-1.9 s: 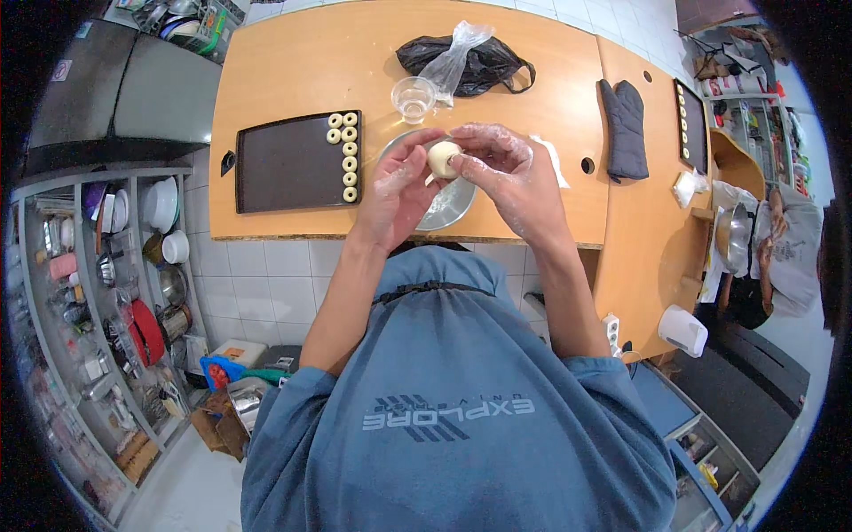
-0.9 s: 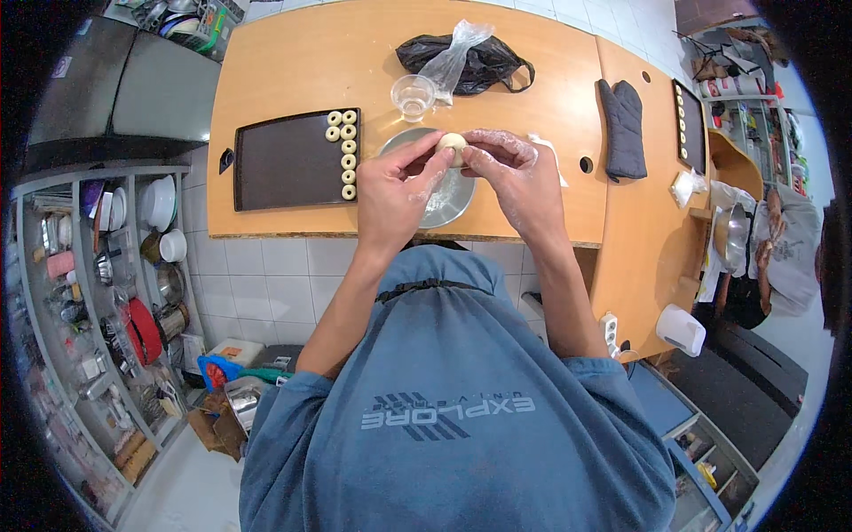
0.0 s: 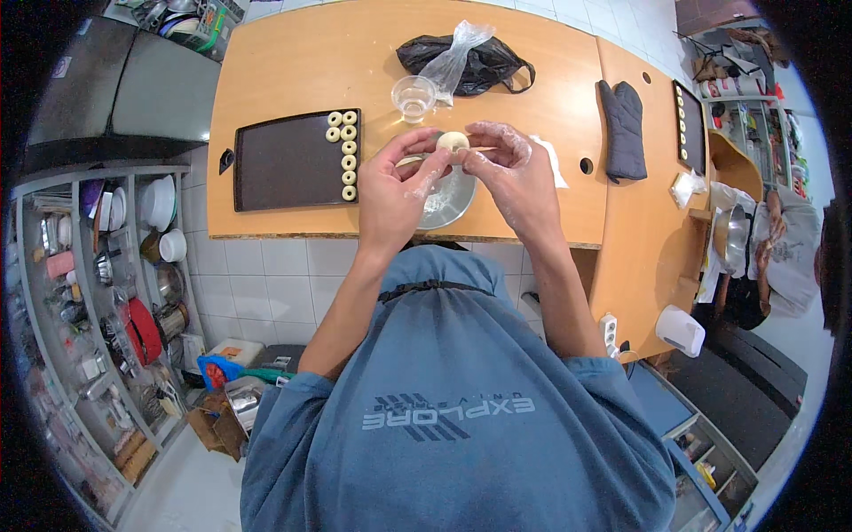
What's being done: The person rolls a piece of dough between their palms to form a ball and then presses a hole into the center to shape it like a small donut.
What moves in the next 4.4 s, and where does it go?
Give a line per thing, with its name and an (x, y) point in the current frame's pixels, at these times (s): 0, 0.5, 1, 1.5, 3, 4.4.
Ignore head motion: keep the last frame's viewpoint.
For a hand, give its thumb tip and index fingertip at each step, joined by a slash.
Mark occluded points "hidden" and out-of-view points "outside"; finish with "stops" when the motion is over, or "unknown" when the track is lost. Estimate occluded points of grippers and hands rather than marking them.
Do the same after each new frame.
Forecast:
small pale dough ring: (453, 145) (454, 152) (448, 159) (450, 164) (459, 167) (445, 155)
left hand: (447, 151)/(438, 133) (448, 161)/(446, 147) (437, 167)/(439, 141) (421, 166)/(432, 149) (454, 179)/(452, 153) (435, 162)/(436, 137)
right hand: (465, 149)/(468, 133) (463, 159)/(468, 140) (455, 168)/(453, 149) (458, 168)/(465, 153) (468, 172)/(468, 155) (459, 162)/(461, 147)

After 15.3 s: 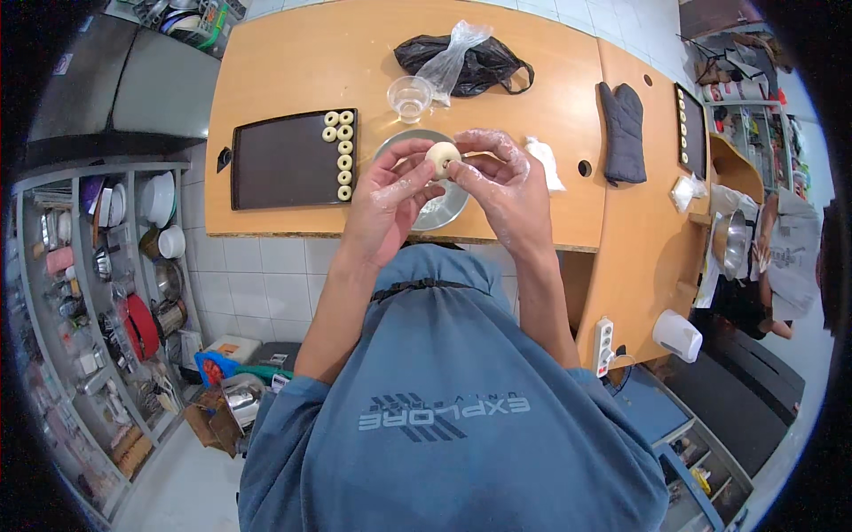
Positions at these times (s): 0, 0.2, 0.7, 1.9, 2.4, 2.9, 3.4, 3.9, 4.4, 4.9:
right hand: (456, 161)/(455, 142) (452, 167)/(451, 152) stops

